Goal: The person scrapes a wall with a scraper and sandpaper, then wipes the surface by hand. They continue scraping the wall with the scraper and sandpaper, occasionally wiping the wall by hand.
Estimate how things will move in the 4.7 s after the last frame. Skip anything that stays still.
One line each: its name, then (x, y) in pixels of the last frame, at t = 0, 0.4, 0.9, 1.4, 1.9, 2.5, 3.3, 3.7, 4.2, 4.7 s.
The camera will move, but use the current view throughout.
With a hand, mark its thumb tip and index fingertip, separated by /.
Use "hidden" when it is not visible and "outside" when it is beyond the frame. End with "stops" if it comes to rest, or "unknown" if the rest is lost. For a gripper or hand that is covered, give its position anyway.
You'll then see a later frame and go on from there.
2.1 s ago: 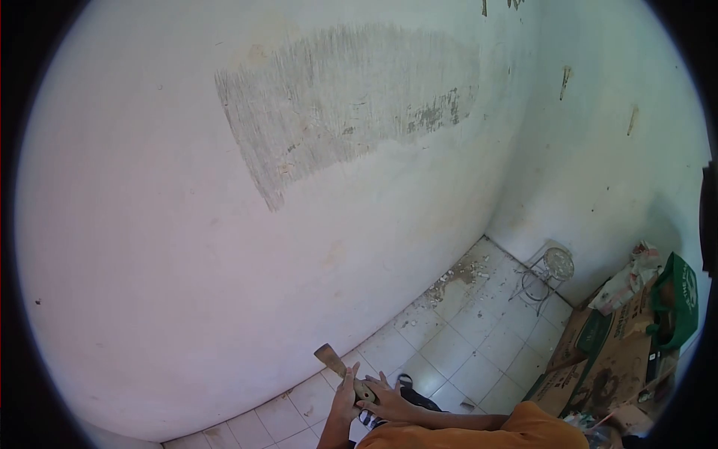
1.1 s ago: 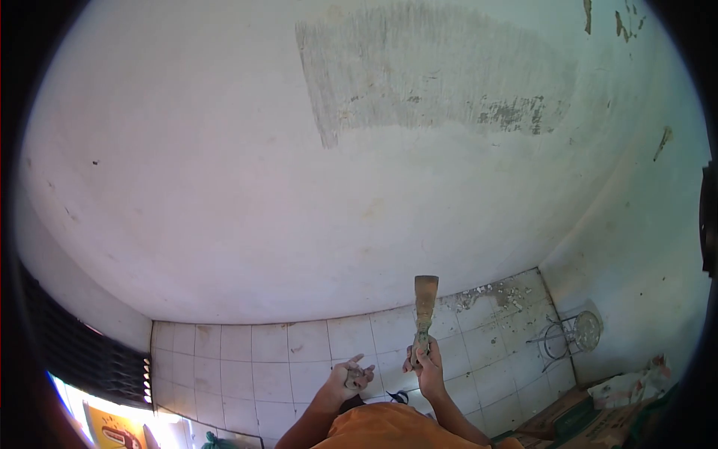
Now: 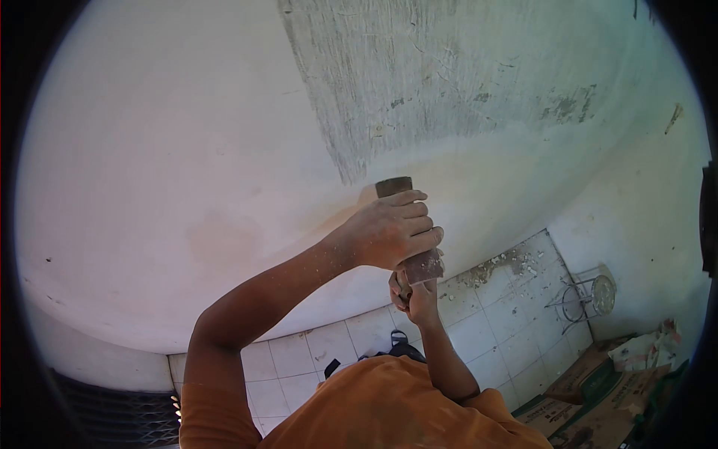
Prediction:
folded brown sandpaper: (409, 230) (412, 214) (414, 213) (415, 213) (414, 214) (416, 211) (415, 209) (412, 211) (412, 202) (413, 201)
left hand: (429, 253)/(429, 238) (419, 222)/(420, 216) (425, 221)/(422, 213) (426, 219)/(420, 212) (427, 222)/(420, 215) (430, 217)/(416, 213) (428, 217)/(421, 211) (429, 215)/(420, 212) (425, 203)/(418, 200) (425, 209)/(418, 204)
right hand: (409, 266)/(397, 274) (403, 255)/(397, 269) (412, 258)/(412, 278) (414, 252)/(409, 275) (412, 262)/(416, 285) (414, 261)/(415, 282) (413, 253)/(412, 278) (414, 258)/(408, 283) (417, 248)/(409, 274) (414, 255)/(413, 278)

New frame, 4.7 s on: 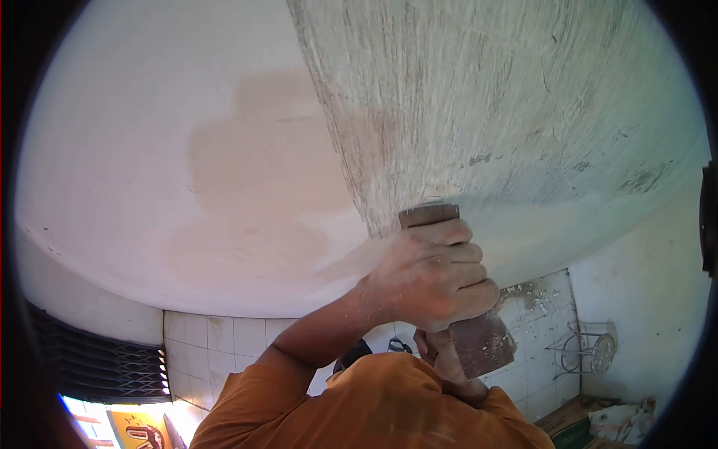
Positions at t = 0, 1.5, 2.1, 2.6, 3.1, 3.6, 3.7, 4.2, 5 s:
metal scraper with wooden handle: hidden (408, 369) hidden hidden hidden hidden hidden hidden (411, 353)
folded brown sandpaper: (458, 290) (428, 316) (471, 286) (471, 291) (466, 288) (466, 290) (476, 281) (455, 291) (397, 335)
left hand: (469, 303)/(462, 297) (444, 326)/(440, 320) (480, 298)/(476, 294) (484, 302)/(474, 300) (479, 295)/(473, 293) (481, 298)/(473, 295) (484, 295)/(475, 292) (481, 302)/(466, 296) (413, 344)/(411, 344)
right hand: (436, 326)/(428, 348) (415, 346)/(410, 351) (440, 316)/(432, 337) (444, 322)/(435, 341) (442, 320)/(437, 337) (439, 323)/(427, 341) (442, 317)/(427, 332) (427, 321)/(415, 340) (415, 360)/(413, 366)

